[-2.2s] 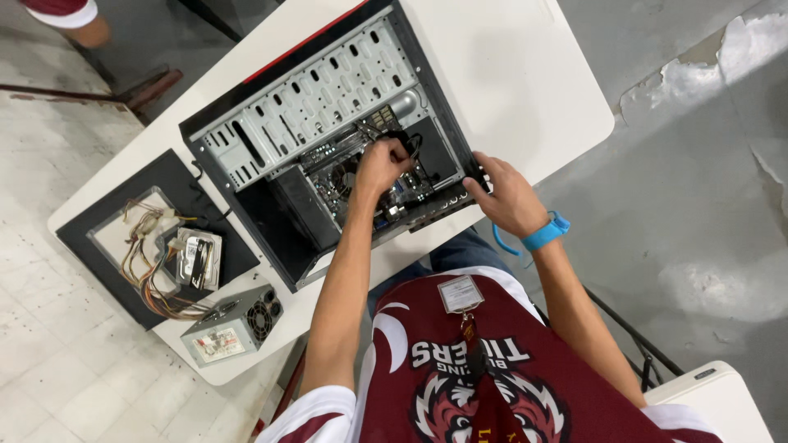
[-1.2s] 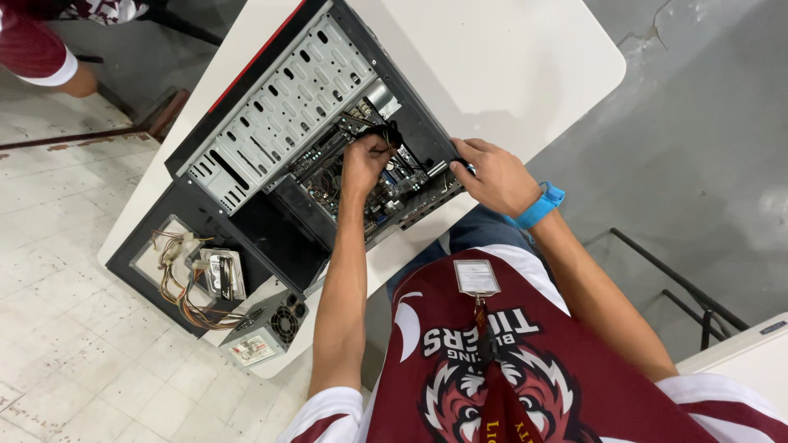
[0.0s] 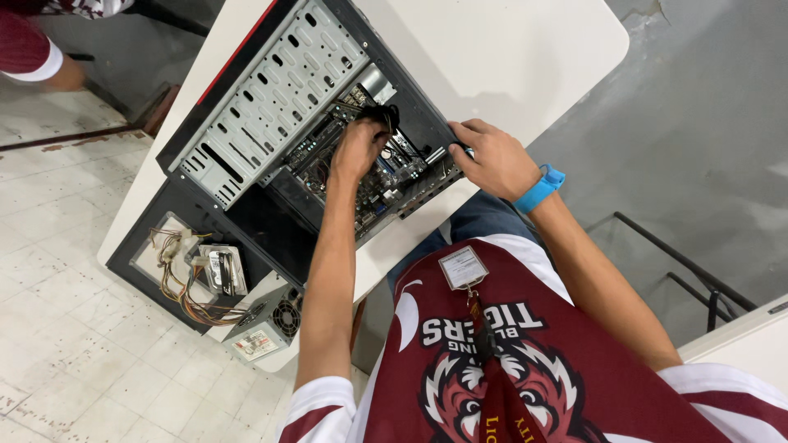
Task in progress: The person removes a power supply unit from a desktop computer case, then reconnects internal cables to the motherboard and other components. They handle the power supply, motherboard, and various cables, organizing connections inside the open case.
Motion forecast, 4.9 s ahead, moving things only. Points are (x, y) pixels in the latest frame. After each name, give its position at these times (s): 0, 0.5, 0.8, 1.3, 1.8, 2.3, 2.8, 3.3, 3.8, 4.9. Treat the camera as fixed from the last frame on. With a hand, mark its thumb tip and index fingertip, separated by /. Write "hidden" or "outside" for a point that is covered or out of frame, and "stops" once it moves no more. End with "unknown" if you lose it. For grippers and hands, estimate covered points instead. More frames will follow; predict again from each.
bunch of black internal case cables: (383, 118) (386, 119) (386, 118) (388, 119) (390, 117) (391, 119) (388, 122) (378, 123) (363, 133) (380, 103)
left hand: (399, 144)/(403, 138) (401, 146)/(402, 139) (402, 144)/(402, 138) (402, 144)/(403, 138) (405, 140)/(405, 134) (406, 141)/(406, 136) (403, 143)/(402, 134) (384, 143)/(385, 124) (372, 154)/(365, 135) (316, 247)/(322, 241)
right hand: (455, 151)/(452, 131) (454, 151)/(451, 131) (455, 149)/(452, 129) (454, 149)/(452, 129) (454, 149)/(452, 128) (455, 149)/(452, 130) (398, 168)/(408, 163) (378, 134)/(388, 137) (357, 143)/(363, 138) (386, 116)/(386, 112)

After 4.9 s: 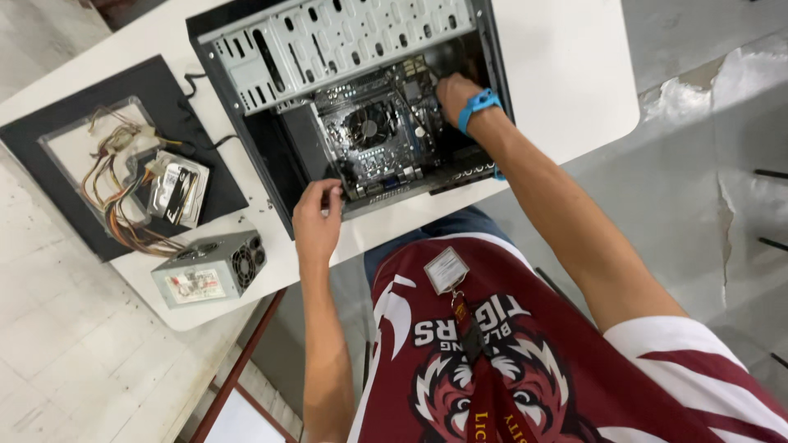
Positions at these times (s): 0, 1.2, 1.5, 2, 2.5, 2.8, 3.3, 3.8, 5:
bunch of black internal case cables: (441, 84) (435, 87) (434, 87) (429, 83) (434, 83) (432, 83) (431, 89) (423, 93) (454, 126)
left hand: (336, 196)/(341, 192) (336, 192)/(342, 194) (336, 191)/(342, 195) (336, 191)/(341, 196) (335, 190)/(340, 196) (333, 190)/(339, 197) (334, 189)/(336, 196) (333, 189)/(336, 198) (459, 151)/(458, 157)
right hand: (442, 97)/(440, 95) (437, 122)/(447, 108) (442, 111)/(448, 103) (441, 105)/(433, 84) (441, 115)/(445, 101) (427, 124)/(442, 90) (430, 105)/(434, 104) (430, 118)/(436, 117) (566, 216)/(553, 220)

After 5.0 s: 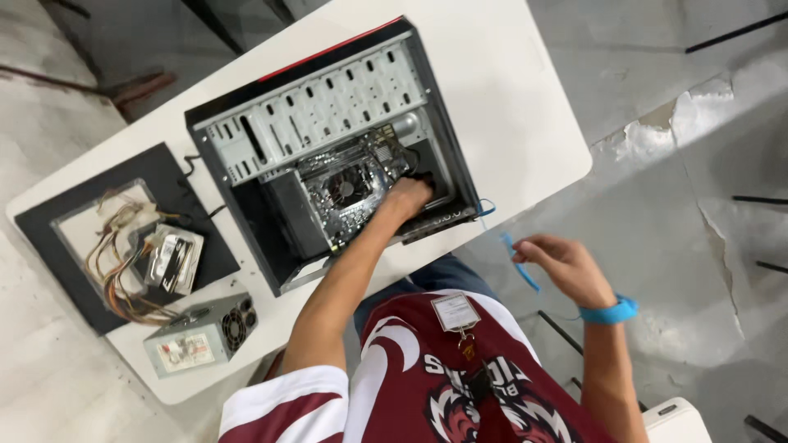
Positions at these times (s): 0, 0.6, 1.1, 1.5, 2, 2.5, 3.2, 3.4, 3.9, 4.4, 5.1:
bunch of black internal case cables: (421, 181) (397, 185) (407, 186) (411, 184) (412, 183) (415, 184) stops
left hand: (428, 202)/(429, 208) (412, 210)/(414, 205) (423, 215)/(424, 209) (421, 216)/(425, 209) (421, 215)/(421, 214) (423, 218)/(417, 216) (422, 214)/(421, 214) (422, 212)/(422, 212) (427, 212)/(425, 214) (430, 207)/(427, 214) (426, 205)/(422, 215)
right hand: (522, 251)/(514, 257) (476, 193)/(485, 174) (475, 198)/(471, 173) stops

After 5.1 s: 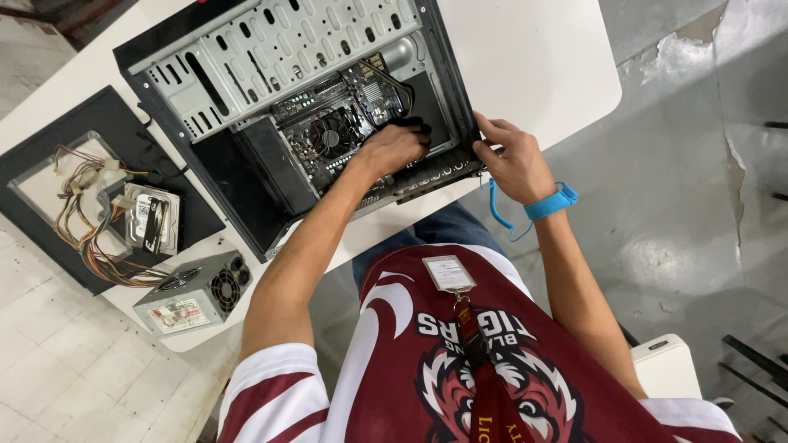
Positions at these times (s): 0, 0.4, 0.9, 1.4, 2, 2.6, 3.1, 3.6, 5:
left hand: (423, 155)/(418, 166) (417, 154)/(414, 169) (415, 155)/(413, 167) (416, 155)/(413, 164) (419, 153)/(416, 166) (421, 160)/(423, 165) (426, 164)/(422, 163) (425, 161)/(423, 167) (421, 170)/(420, 161)

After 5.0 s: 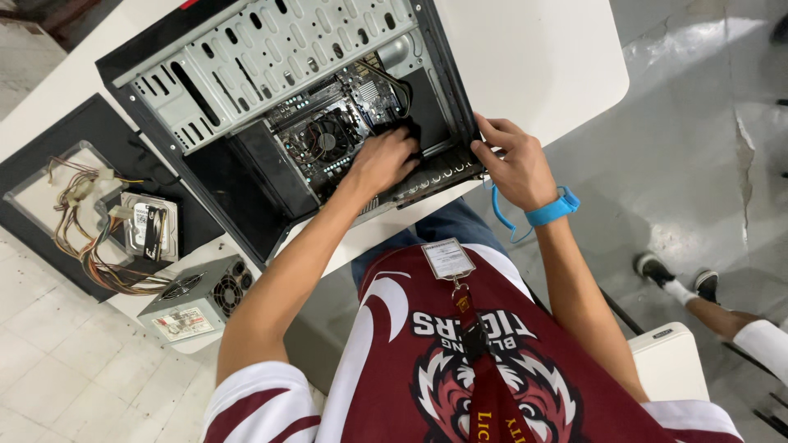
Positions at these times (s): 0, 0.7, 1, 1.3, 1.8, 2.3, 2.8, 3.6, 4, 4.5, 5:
grey power supply unit with coloured wires: (197, 303) (197, 303) (197, 303) (197, 303) (197, 303) (200, 305) (213, 291) (220, 307) (228, 287) (237, 286) (235, 283)
bunch of black internal case cables: (406, 129) (420, 125) (413, 128) (392, 118) stops
left hand: (420, 171)/(419, 160) (429, 156)/(428, 160) (425, 159)/(423, 159) (347, 228)/(350, 213) (254, 295)/(254, 286) (231, 329)/(153, 335) (138, 302)/(144, 298) (144, 300)/(161, 294) (140, 303)/(159, 295) (157, 306)/(175, 296) (217, 329)/(239, 323)
right hand: (476, 147)/(476, 119) (477, 147)/(477, 119) (476, 146)/(475, 119) (480, 145)/(482, 115) (441, 188)/(431, 174) (371, 240)/(365, 200) (382, 234)/(373, 198) (252, 351)/(179, 317) (246, 326)/(214, 321) (273, 318)/(218, 294) (283, 314)/(193, 293)

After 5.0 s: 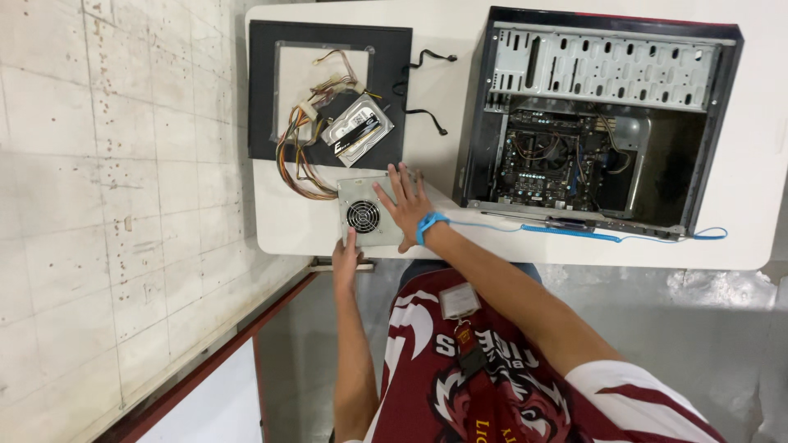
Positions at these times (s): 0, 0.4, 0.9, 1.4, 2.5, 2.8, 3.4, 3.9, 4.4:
grey power supply unit with coloured wires: (372, 210) (366, 208) (371, 191) (483, 156) (511, 158) (514, 154) (499, 146) (506, 152) (495, 154)
left hand: (355, 228)/(346, 245) (331, 226)/(344, 228) (275, 163)/(332, 148) (524, 38)/(520, 48) (539, 80)/(508, 55) (562, 142)/(480, 125) (533, 162)/(504, 111) (528, 167)/(507, 118) (527, 167)/(506, 126)
right hand: (402, 257)/(370, 186) (385, 262)/(349, 187) (408, 234)/(406, 154) (554, 226)/(536, 144) (525, 187)/(545, 151) (517, 192)/(543, 156) (501, 195)/(512, 166) (512, 188)/(505, 174) (491, 185)/(483, 180)

